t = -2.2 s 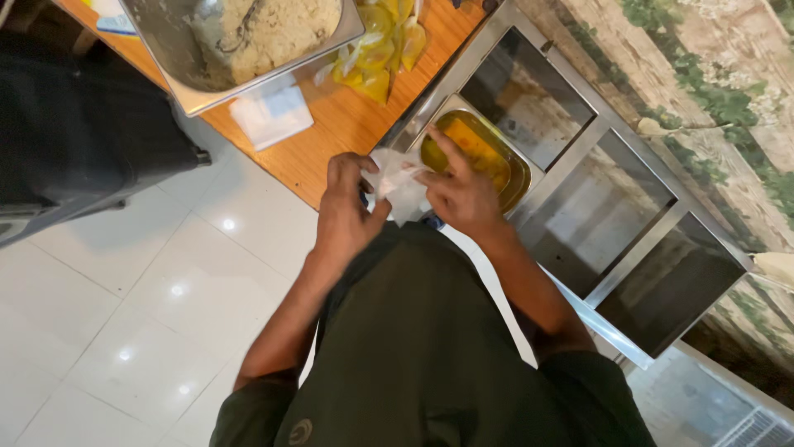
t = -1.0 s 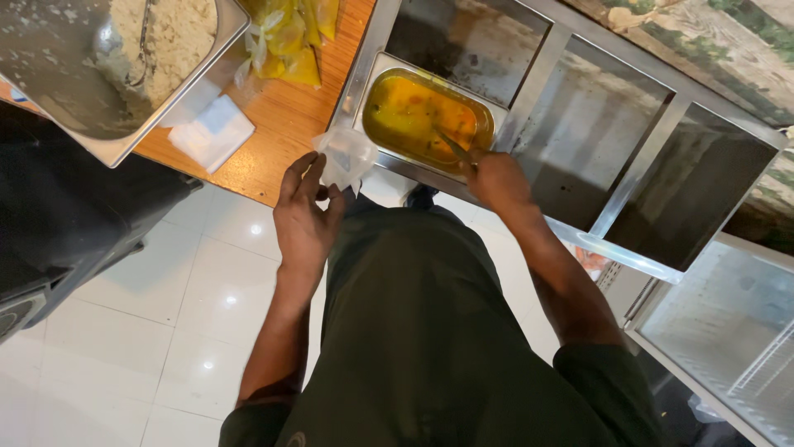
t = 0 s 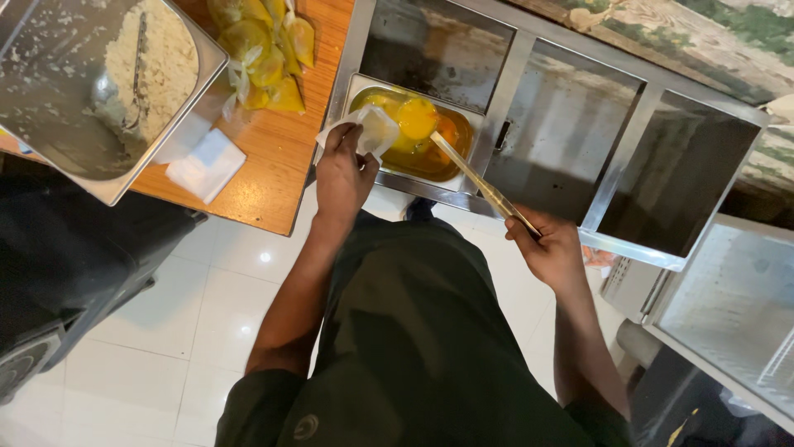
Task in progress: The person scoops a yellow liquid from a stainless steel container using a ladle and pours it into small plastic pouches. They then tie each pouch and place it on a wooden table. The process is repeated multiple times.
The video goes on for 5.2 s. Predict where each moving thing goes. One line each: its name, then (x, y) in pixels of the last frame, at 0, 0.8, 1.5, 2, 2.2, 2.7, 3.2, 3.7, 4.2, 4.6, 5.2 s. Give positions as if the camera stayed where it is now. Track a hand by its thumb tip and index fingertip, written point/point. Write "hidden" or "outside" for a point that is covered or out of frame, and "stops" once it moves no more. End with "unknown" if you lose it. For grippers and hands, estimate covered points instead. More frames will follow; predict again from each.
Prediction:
long steel ladle: (466, 170) (429, 168) (445, 163) (449, 140) stops
small clear plastic pouch: (365, 130) (376, 135) (372, 139) (371, 145) (368, 146) (355, 149) (326, 133) (295, 134) (266, 143) (317, 127) (285, 163)
left hand: (366, 156)/(360, 126) (371, 157)/(358, 124) (366, 157)/(353, 126) (372, 166)/(353, 134) (361, 173)/(342, 146) (340, 171)/(344, 160) (300, 150)/(291, 151) (281, 161)/(257, 133) (240, 204)/(224, 176) (172, 424)/(249, 395) (287, 163)/(356, 153)
right hand: (509, 220)/(507, 205) (486, 236)/(482, 213) (481, 207)/(475, 189) (408, 170)/(396, 174) (394, 157)/(389, 160) (370, 150)/(376, 143) (372, 122)/(365, 118) (337, 127)/(335, 115) (327, 137)/(309, 127) (354, 123)/(338, 113) (332, 173)/(301, 167)

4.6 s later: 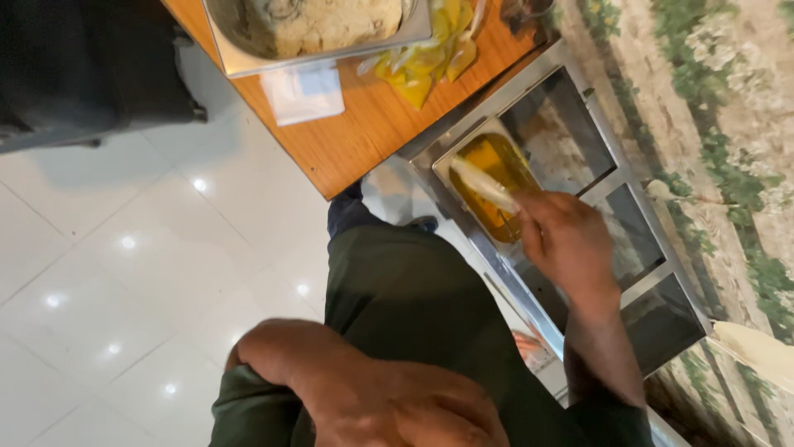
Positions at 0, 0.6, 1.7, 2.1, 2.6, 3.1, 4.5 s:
small clear plastic pouch: (484, 185) (434, 197) (390, 190) (390, 180) (399, 180) (378, 150) (364, 164)
left hand: outside (394, 164)/(471, 209) (383, 223)/(385, 210) (387, 216)/(374, 208) (373, 209)/(359, 196) (366, 203)/(367, 191) (373, 191)/(377, 194)
right hand: (524, 213)/(519, 195) (474, 236)/(457, 215) (401, 186)/(400, 178) (398, 207)/(397, 195) (395, 179)/(370, 176) (389, 180)/(384, 173) (375, 179)/(371, 171)

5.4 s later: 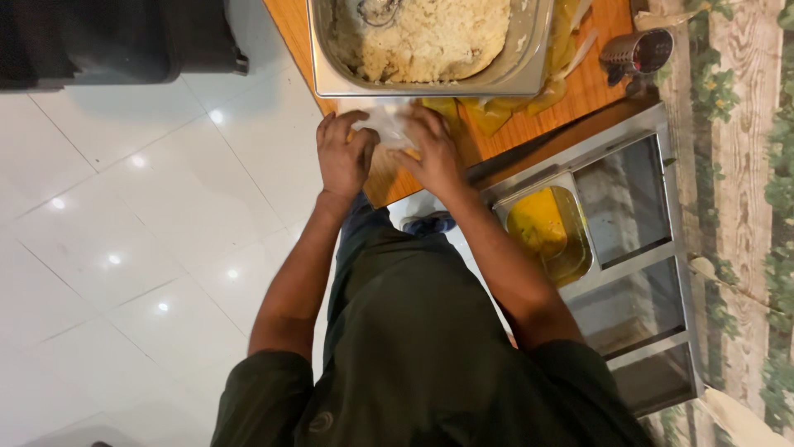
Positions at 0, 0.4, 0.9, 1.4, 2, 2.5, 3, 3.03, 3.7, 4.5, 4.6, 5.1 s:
small clear plastic pouch: (385, 124) (386, 115) (511, 189) (536, 354) (493, 375) (512, 406) (528, 390) (520, 387) (491, 371) outside outside (480, 406)
left hand: (372, 139)/(372, 140) (345, 119)/(336, 95) (382, 136)/(356, 114) (488, 338)/(487, 336) (483, 382)/(487, 375) (472, 380)/(478, 376) (490, 379)/(490, 376) (490, 378)/(489, 375) (479, 374)/(473, 356) outside outside (459, 417)/(464, 408)
right hand: (395, 151)/(408, 115) (435, 131)/(434, 120) (551, 197)/(536, 197) (595, 392)/(631, 382) (513, 396)/(511, 388) (547, 422)/(546, 407) (506, 413)/(517, 404) (509, 408)/(517, 401) (518, 368)/(511, 358) outside outside (545, 390)/(562, 378)

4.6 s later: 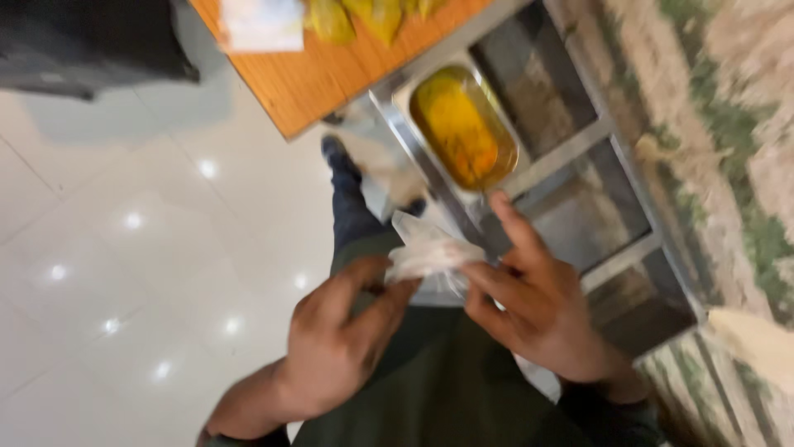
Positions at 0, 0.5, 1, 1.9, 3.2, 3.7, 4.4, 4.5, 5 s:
long steel ladle: (471, 168) (470, 166) (477, 152) (493, 176) (478, 184) (487, 184) (472, 179) stops
small clear plastic pouch: (431, 252) (372, 189) (357, 196) (402, 138) (420, 121) (411, 127) (395, 162) (394, 166) (374, 163)
left hand: (400, 292)/(408, 271) (348, 207)/(350, 191) (337, 212)/(336, 196) (387, 157)/(380, 125) (420, 137)/(411, 100) (411, 141)/(400, 103) (399, 179)/(382, 143) (391, 183)/(375, 152) (354, 178)/(353, 168)
right hand: (473, 283)/(463, 258) (475, 202)/(488, 177) (492, 176)/(496, 183) (520, 230)/(514, 224) (510, 257)/(515, 239) (518, 245)/(522, 233) (429, 182)/(416, 182) (416, 174)/(407, 177) (406, 161)/(406, 154)

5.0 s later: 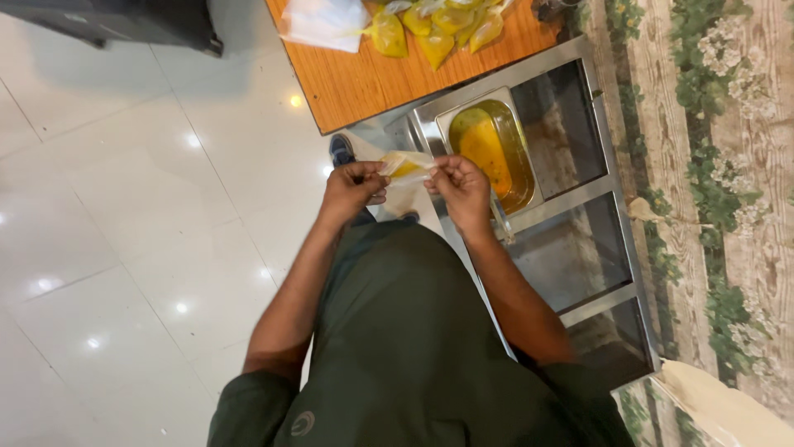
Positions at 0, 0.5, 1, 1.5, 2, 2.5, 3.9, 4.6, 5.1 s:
small clear plastic pouch: (406, 168) (392, 160) (366, 164) (349, 177) (359, 184) (359, 178) (359, 190) (358, 148) (357, 169)
left hand: (384, 178)/(384, 168) (361, 169)/(362, 160) (342, 158)/(420, 185) (378, 201)/(366, 203) (347, 198)/(340, 186) (361, 197)/(351, 191) (351, 185)/(345, 176) (364, 172)/(355, 172) (343, 173)/(338, 166)
right hand: (437, 173)/(437, 166) (428, 175)/(413, 167) (407, 182)/(396, 173) (400, 210)/(397, 201) (371, 163)/(368, 164) (374, 204)/(374, 191) (374, 184)/(359, 184) (374, 169)/(376, 152) (371, 182)/(372, 173)

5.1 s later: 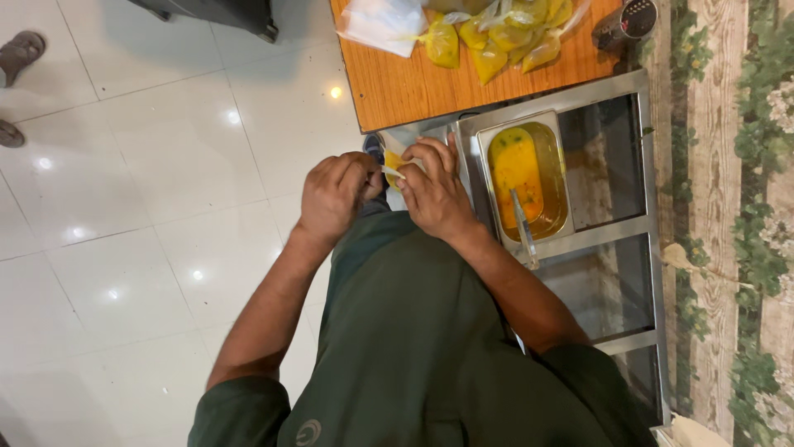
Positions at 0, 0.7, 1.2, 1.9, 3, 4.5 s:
small clear plastic pouch: (393, 170) (382, 162) (386, 106) hidden (530, 82) hidden
small clear plastic pouch: hidden hidden hidden hidden (472, 225) (494, 260)
left hand: (377, 171)/(374, 164) (390, 196)/(387, 202) (393, 129)/(390, 129) (312, 156)/(309, 153) (429, 242)/(425, 239) (479, 280)/(495, 265)
right hand: (400, 182)/(403, 173) (387, 179)/(388, 174) (408, 137)/(404, 129) (405, 21)/(418, 24) (497, 259)/(517, 240) (513, 265)/(508, 250)

